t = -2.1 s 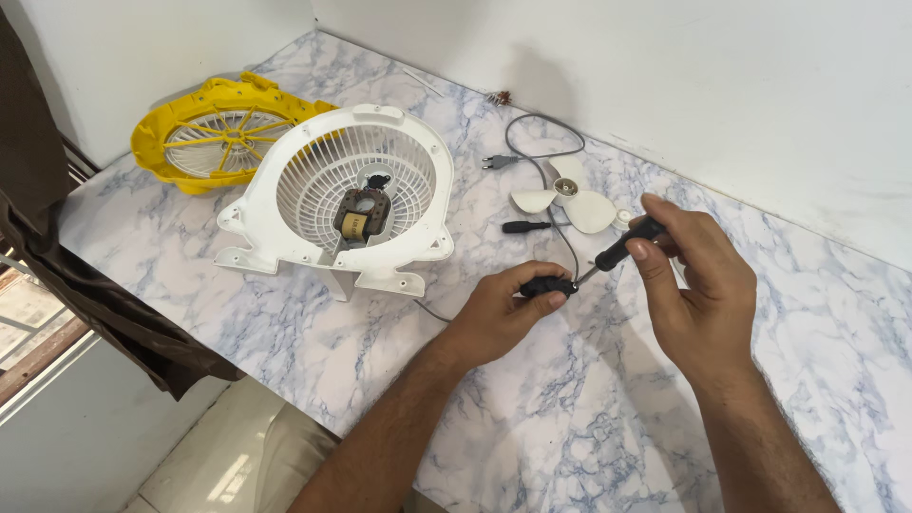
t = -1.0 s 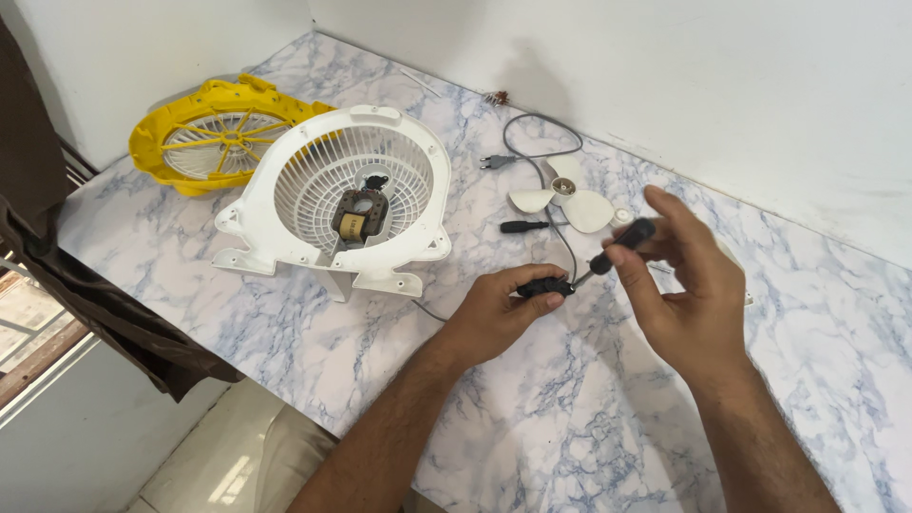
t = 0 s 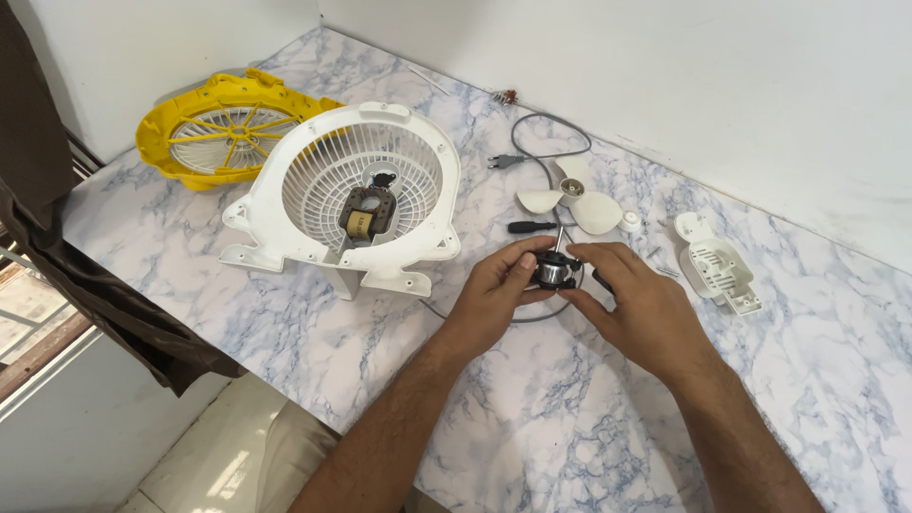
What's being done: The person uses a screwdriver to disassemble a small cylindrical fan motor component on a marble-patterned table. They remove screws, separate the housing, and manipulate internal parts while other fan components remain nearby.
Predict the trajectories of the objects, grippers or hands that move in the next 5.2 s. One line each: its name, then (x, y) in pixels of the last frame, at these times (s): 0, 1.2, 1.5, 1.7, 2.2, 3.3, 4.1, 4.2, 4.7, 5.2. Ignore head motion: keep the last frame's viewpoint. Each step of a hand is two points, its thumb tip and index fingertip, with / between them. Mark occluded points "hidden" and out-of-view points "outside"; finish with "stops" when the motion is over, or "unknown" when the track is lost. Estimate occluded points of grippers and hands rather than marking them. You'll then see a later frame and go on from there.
black-handled screwdriver: (603, 279) (650, 259) (641, 265) (634, 269) (616, 281) (607, 282) (618, 285) stops
small motor rotor with black brackets: (553, 269) (530, 250) (534, 252) (532, 256) (547, 273) (550, 275) (556, 279) (558, 280) (562, 286) (564, 291)
small silver screw: (605, 266) (605, 266) (605, 266) (596, 265) (570, 263) (567, 268) (566, 262) (568, 264) (568, 270) hidden
left hand: (530, 257)/(553, 245) (530, 257)/(526, 235) (534, 260)/(531, 235) (537, 268)/(530, 240) (557, 287)/(559, 261) (558, 292)/(566, 264) (561, 289)/(568, 264) (562, 294)/(569, 268) (565, 298)/(576, 276) (568, 304)/(579, 284)
right hand: (566, 296)/(575, 254) (624, 271)/(620, 257) (616, 275)/(619, 270) (616, 259)/(616, 249) (583, 269)/(584, 249) (576, 273)/(585, 262) (580, 284)/(583, 257) (582, 276)/(581, 251) (576, 274)/(576, 269) (576, 275)/(579, 272)

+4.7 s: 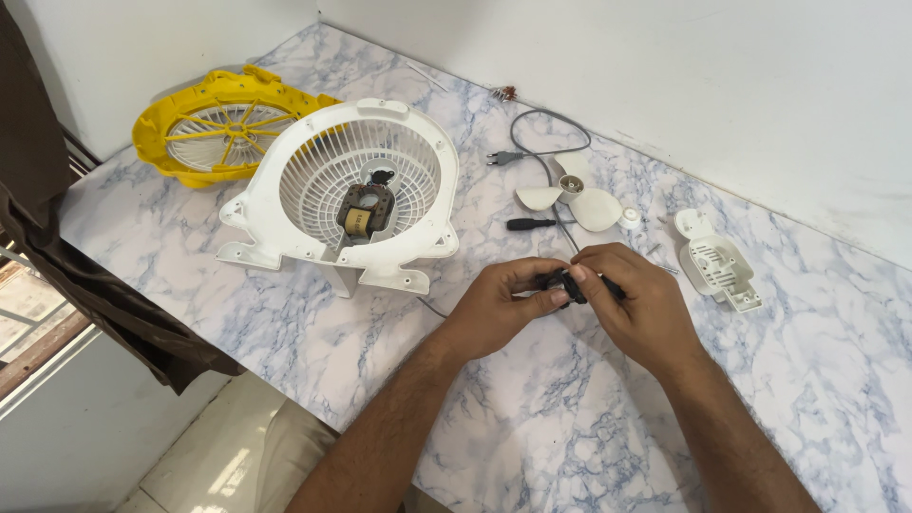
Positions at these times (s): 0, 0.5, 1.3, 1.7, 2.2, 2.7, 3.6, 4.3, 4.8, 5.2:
black-handled screwdriver: (611, 286) (612, 286) (613, 285) (650, 247) (632, 245) (633, 248) (610, 255) (604, 256) stops
small motor rotor with black brackets: (561, 284) (563, 289) (562, 284) (542, 269) (526, 282) (538, 297) (536, 287) stops
left hand: (564, 296)/(575, 274) (567, 302)/(578, 282) (562, 297)/(573, 275) (534, 261)/(537, 237) (520, 253)/(550, 257) (563, 345)/(564, 278) (550, 304)/(542, 275) stops
right hand: (575, 272)/(575, 267) (575, 273)/(578, 270) (576, 274)/(575, 268) (654, 251)/(627, 228) (659, 236)/(671, 213) (656, 238)/(675, 216) (625, 247)/(628, 217) (620, 250)/(625, 220) (617, 250)/(620, 221) (617, 250)/(617, 219)

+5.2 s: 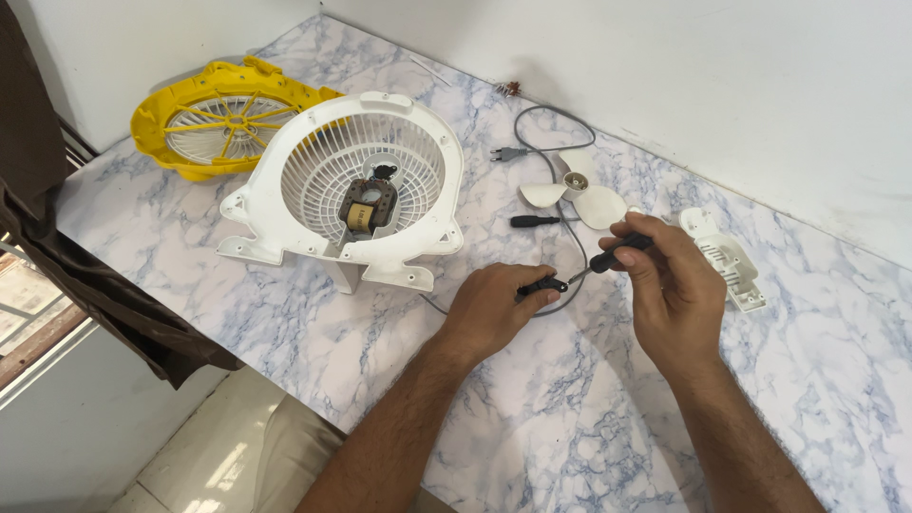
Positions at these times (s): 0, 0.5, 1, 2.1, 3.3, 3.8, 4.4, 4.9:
right hand: (624, 250)/(625, 219) (607, 254)/(623, 206) (626, 248)/(627, 201) (600, 257)/(614, 213) (623, 256)/(621, 223) (610, 253)/(610, 218) (607, 262)/(610, 221) (605, 258)/(604, 211)

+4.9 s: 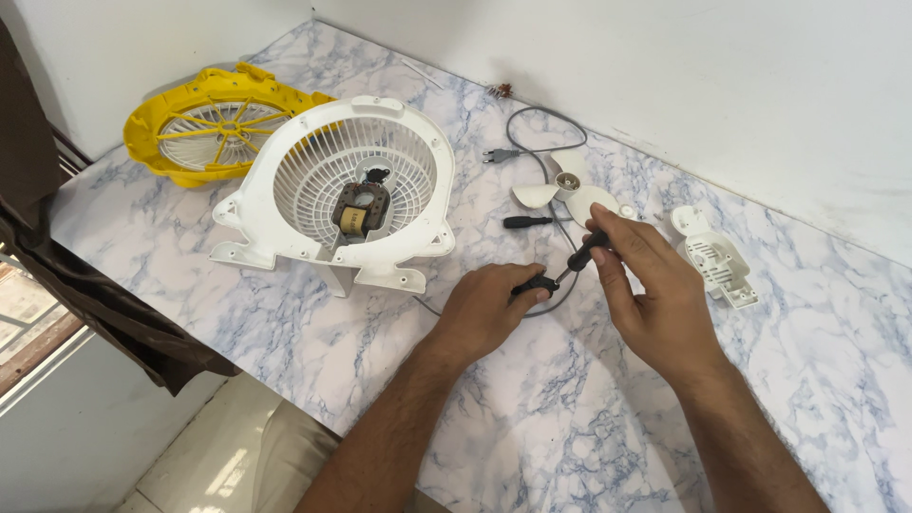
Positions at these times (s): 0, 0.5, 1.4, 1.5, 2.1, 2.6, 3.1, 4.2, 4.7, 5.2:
black-handled screwdriver: (584, 254) (596, 251) (608, 241) (630, 243) (586, 290) (598, 280) (598, 281) (607, 273) (605, 277) (614, 270)
small motor rotor with black brackets: (534, 286) (543, 288) (539, 282) (536, 271) (531, 268) (535, 261) (535, 259) (547, 267) (553, 290) (560, 294)
left hand: (545, 295)/(543, 270) (539, 291)/(548, 275) (538, 285)/(540, 276) (536, 273)/(535, 262) (533, 257)/(539, 248) (531, 254)/(538, 237) (534, 256)/(541, 232) (541, 260)/(556, 244) (558, 280)/(572, 269) (566, 325)/(574, 261)
right hand: (594, 255)/(592, 208) (601, 246)/(614, 207) (613, 240)/(635, 192) (633, 240)/(648, 196) (537, 319)/(554, 284) (560, 280)/(562, 270) (563, 280)/(562, 272) (574, 272)/(567, 266) (569, 273)/(560, 251) (575, 267)/(573, 264)

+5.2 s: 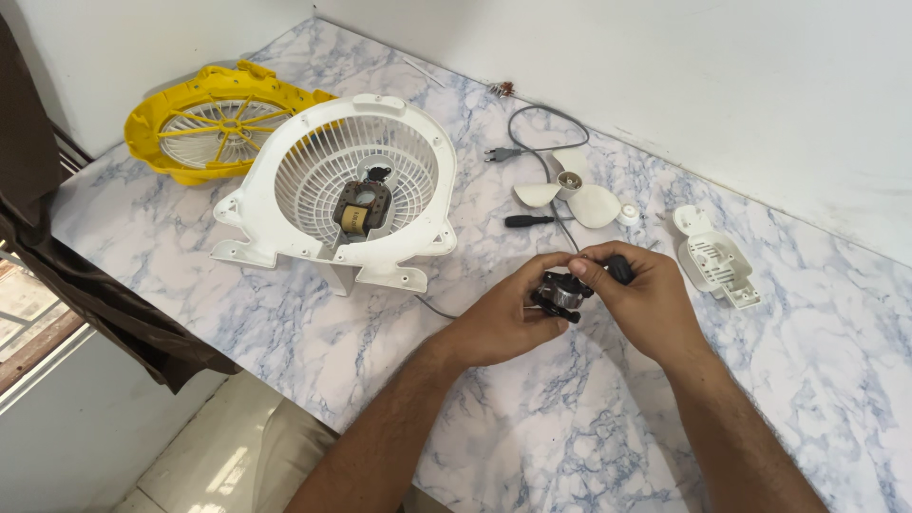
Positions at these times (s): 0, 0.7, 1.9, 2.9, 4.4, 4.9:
small motor rotor with black brackets: (561, 294) (560, 294) (557, 286) (554, 279) (551, 272) (552, 269)
left hand: (567, 325)/(575, 261) (568, 324)/(573, 261) (568, 315)/(565, 255) (568, 308)/(568, 251) (553, 274)/(550, 231) (550, 274)/(554, 236)
right hand: (576, 266)/(574, 263) (574, 265)/(573, 264) (581, 264)/(575, 259) (580, 283)/(571, 264) (576, 286)/(568, 254) (572, 292)/(572, 248)

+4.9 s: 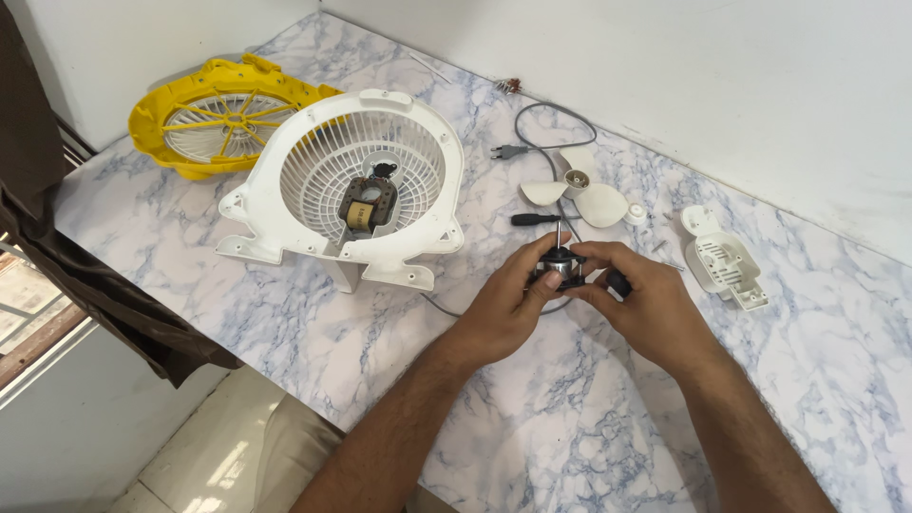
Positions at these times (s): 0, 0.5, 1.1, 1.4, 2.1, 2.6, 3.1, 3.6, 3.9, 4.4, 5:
black-handled screwdriver: (616, 282) (611, 283) (615, 279) (622, 254) (620, 254) (638, 247) (634, 251) (621, 256) (620, 256) (620, 254) (628, 254)
small motor rotor with black brackets: (559, 269) (555, 269) (544, 282) (546, 288) (550, 285) stops
left hand: (557, 274)/(561, 236) (567, 295)/(565, 246) (556, 301)/(552, 262) (552, 308)/(552, 276) (555, 305)/(558, 264) (572, 302)/(564, 267) stops
right hand: (579, 293)/(579, 248) (578, 292)/(578, 251) (599, 296)/(576, 257) (606, 260)/(591, 231) (627, 244)/(626, 217) (651, 236)/(655, 201) (641, 241)/(642, 205) (613, 258)/(625, 217) (617, 257)/(634, 208) (640, 256)/(645, 219) (627, 251)/(645, 205)

